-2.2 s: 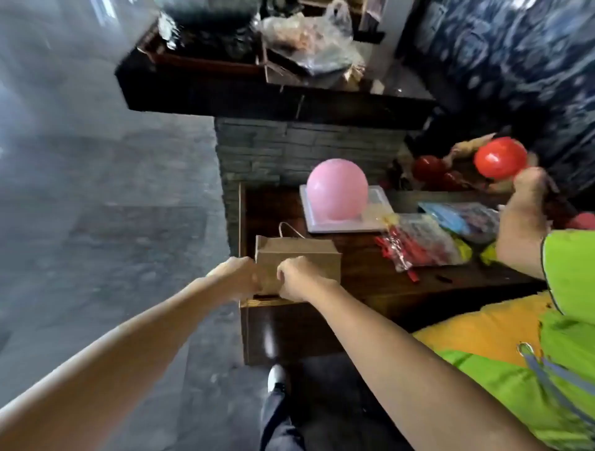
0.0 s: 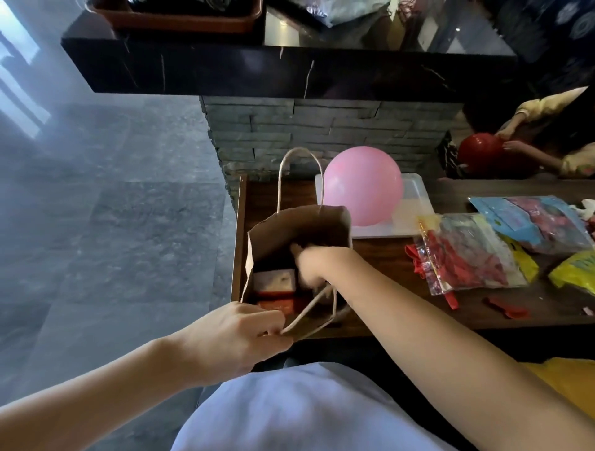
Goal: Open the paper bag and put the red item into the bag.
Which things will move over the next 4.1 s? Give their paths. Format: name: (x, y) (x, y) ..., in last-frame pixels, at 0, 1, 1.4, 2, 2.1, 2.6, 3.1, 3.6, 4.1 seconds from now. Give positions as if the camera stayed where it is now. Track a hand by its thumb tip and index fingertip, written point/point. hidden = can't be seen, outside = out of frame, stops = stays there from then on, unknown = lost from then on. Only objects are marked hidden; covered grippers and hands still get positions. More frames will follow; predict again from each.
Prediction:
brown paper bag: (297, 265) (319, 280) (328, 288) (318, 283) (319, 281) (314, 257) stops
red box: (275, 293) (294, 276) (293, 276) (296, 296) (298, 299) (282, 283) (292, 268) (290, 274) (294, 287)
left hand: (275, 343)/(278, 351) (306, 327)/(296, 330) (300, 326)/(291, 326) (282, 305)/(279, 299) (289, 312)/(285, 302) (296, 274)/(289, 267) (300, 251)/(279, 251) (276, 265)/(271, 256) (284, 255)/(302, 249)
right hand: (302, 285)/(290, 253) (303, 274)/(308, 255) (299, 272)/(304, 263) (302, 275)/(307, 266) (304, 273)/(309, 267) (310, 254)/(308, 273) (301, 287)/(305, 285) (291, 309)/(299, 304) (305, 285)/(308, 273)

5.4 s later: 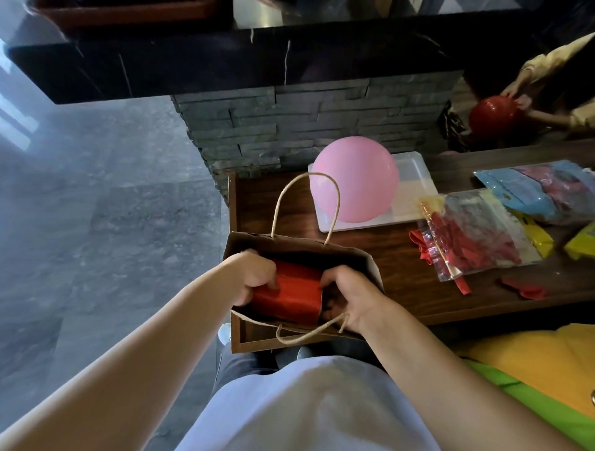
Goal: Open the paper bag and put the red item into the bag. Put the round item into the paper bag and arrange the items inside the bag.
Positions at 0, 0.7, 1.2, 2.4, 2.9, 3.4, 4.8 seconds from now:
round whitish container: hidden (333, 300) hidden (324, 286) (330, 281) (331, 292) (334, 296)
left hand: (275, 291)/(274, 265) (278, 258)/(278, 262) (307, 284)/(305, 282) (324, 260)/(318, 263) (316, 276)/(313, 263) (315, 271)/(324, 268) (312, 283)/(297, 289)
right hand: (319, 289)/(313, 279) (331, 271)/(321, 270) (319, 287)/(321, 291) unknown

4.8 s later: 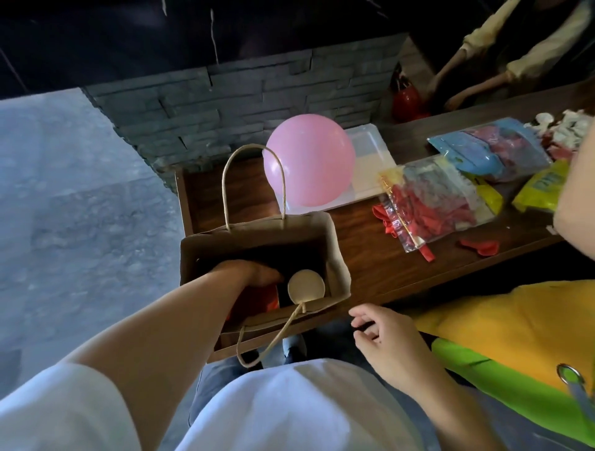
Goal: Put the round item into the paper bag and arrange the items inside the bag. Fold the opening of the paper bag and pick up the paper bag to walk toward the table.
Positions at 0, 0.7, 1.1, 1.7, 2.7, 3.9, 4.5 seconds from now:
brown paper bag: (265, 272) (257, 284) (270, 289) (271, 289) (271, 285) (272, 278) (224, 283)
red box: (256, 300) (244, 295) hidden hidden hidden hidden hidden
left hand: (281, 277)/(267, 285) (176, 291)/(167, 251) (228, 324)/(229, 284) (223, 277)/(209, 261) (232, 292)/(229, 284) (224, 291)/(240, 262) (153, 280)/(173, 256)
right hand: (356, 327)/(348, 308) (319, 303)/(312, 278) (316, 297)/(304, 268) (320, 272)/(329, 251) (309, 276)/(309, 277) (301, 286)/(306, 245) (259, 254)/(252, 224)

